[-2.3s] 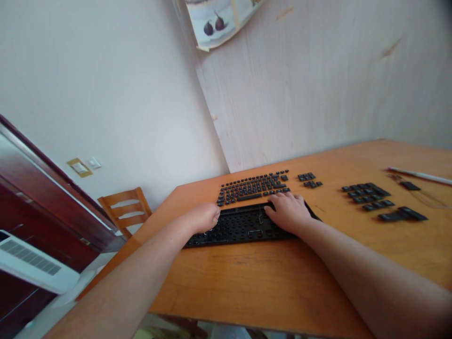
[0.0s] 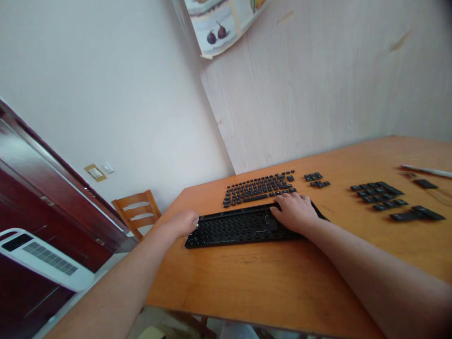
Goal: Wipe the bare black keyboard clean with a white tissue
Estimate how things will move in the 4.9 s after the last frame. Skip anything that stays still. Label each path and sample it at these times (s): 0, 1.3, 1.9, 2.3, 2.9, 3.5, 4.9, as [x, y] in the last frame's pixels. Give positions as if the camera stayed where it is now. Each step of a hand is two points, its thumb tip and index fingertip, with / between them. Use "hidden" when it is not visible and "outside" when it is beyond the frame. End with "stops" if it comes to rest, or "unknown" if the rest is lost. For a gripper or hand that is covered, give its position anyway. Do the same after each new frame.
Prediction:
crumpled white tissue: [196, 223] [250, 214] [258, 212] [243, 215] [216, 221] [200, 222] [214, 219]
left hand: [194, 225]/[195, 228] [247, 216]/[251, 219] [256, 215]/[259, 218] [241, 217]/[244, 219] [215, 222]/[216, 224] [198, 225]/[200, 227] [211, 222]/[213, 225]

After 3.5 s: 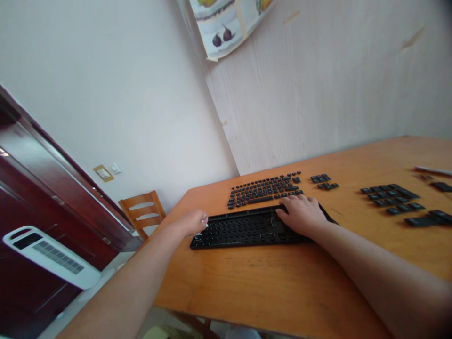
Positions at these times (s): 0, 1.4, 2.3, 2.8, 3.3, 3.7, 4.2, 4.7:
crumpled white tissue: [204, 223] [218, 221] [254, 215] [251, 216] [251, 222] [244, 219] [243, 217] [247, 216]
left hand: [203, 226]/[205, 228] [215, 224]/[218, 227] [252, 218]/[255, 221] [260, 206]/[257, 208] [255, 205]/[254, 209] [243, 200]/[248, 205] [232, 196]/[246, 200] [245, 200]/[243, 204]
right hand: [277, 209]/[281, 205] [277, 208]/[281, 206] [278, 208]/[282, 206] [278, 208]/[281, 205] [272, 200]/[266, 199] [264, 208]/[255, 205] [257, 213]/[259, 221] [256, 217]/[261, 223]

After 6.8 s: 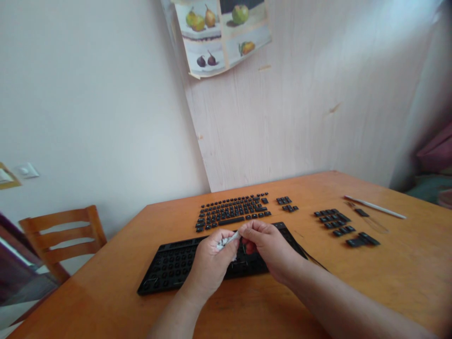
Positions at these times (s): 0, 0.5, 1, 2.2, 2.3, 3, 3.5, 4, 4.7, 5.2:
crumpled white tissue: [229, 242] [230, 252] [228, 243] [193, 232] [182, 234] [149, 262] [156, 256] [164, 254] [169, 257] [183, 253]
left hand: [240, 241]/[238, 242] [234, 237]/[236, 245] [228, 232]/[229, 238] [198, 223]/[195, 225] [189, 224]/[185, 227] [150, 266]/[150, 269] [156, 263]/[154, 266] [165, 264]/[160, 267] [167, 262]/[165, 268] [182, 257]/[181, 264]
right hand: [241, 229]/[245, 238] [239, 229]/[244, 239] [235, 235]/[240, 243] [255, 228]/[260, 223] [256, 227]/[261, 221] [255, 226]/[260, 224] stops

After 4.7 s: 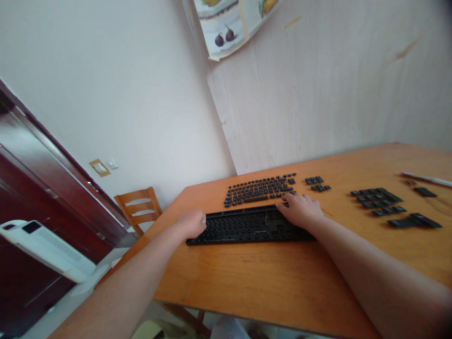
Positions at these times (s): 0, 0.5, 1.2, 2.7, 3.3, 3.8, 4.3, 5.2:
crumpled white tissue: [204, 222] [214, 221] [240, 219] [235, 221] [232, 223] [220, 222] [196, 224] [209, 222]
left hand: [203, 226]/[202, 230] [213, 223]/[213, 228] [239, 220]/[238, 225] [233, 222]/[233, 224] [231, 224]/[232, 226] [216, 224]/[218, 227] [193, 228]/[195, 226] [206, 226]/[207, 229]

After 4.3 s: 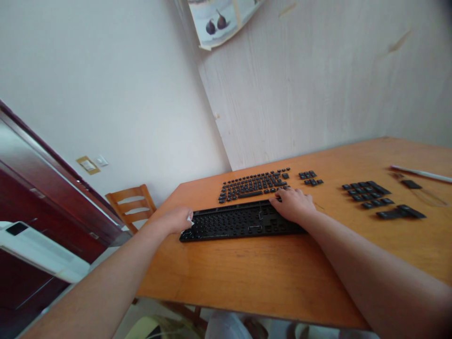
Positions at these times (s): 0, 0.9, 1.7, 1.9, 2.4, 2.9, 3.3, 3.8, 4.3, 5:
crumpled white tissue: [190, 220] [203, 218] [233, 214] [237, 214] [251, 212] [254, 212] [253, 211] [251, 211] [240, 213] [244, 214]
left hand: [187, 225]/[189, 223] [200, 222]/[201, 226] [231, 218]/[232, 221] [236, 217]/[237, 221] [250, 214]/[252, 218] [253, 212]/[253, 217] [253, 215]/[254, 219] [257, 205]/[255, 208] [244, 201]/[243, 204] [244, 201]/[249, 202]
right hand: [271, 198]/[277, 198] [271, 198]/[277, 199] [271, 197]/[277, 199] [271, 197]/[277, 199] [271, 197]/[277, 197] [271, 198]/[276, 197] [271, 197]/[276, 197] [271, 197]/[276, 197] [258, 199]/[252, 199] [251, 202]/[254, 208]

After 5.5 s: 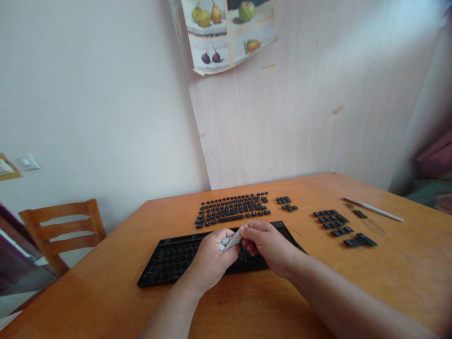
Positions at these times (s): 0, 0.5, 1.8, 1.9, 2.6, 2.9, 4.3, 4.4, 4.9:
crumpled white tissue: [232, 241] [230, 240] [228, 241] [228, 241] [227, 245] [227, 243] [228, 243] [226, 241] [224, 257]
left hand: [240, 247]/[240, 247] [238, 244]/[236, 239] [240, 243]/[238, 240] [240, 241]/[238, 243] [238, 239]/[235, 241] [238, 242]/[239, 242] [238, 241]/[240, 243] [236, 239]/[237, 243] [233, 238]/[233, 241]
right hand: [240, 231]/[244, 240] [242, 233]/[244, 237] [238, 227]/[246, 241] [238, 227]/[246, 242] [239, 232]/[247, 245] [238, 231]/[244, 246] [241, 234]/[246, 246] [240, 229]/[244, 243] [238, 238]/[234, 243]

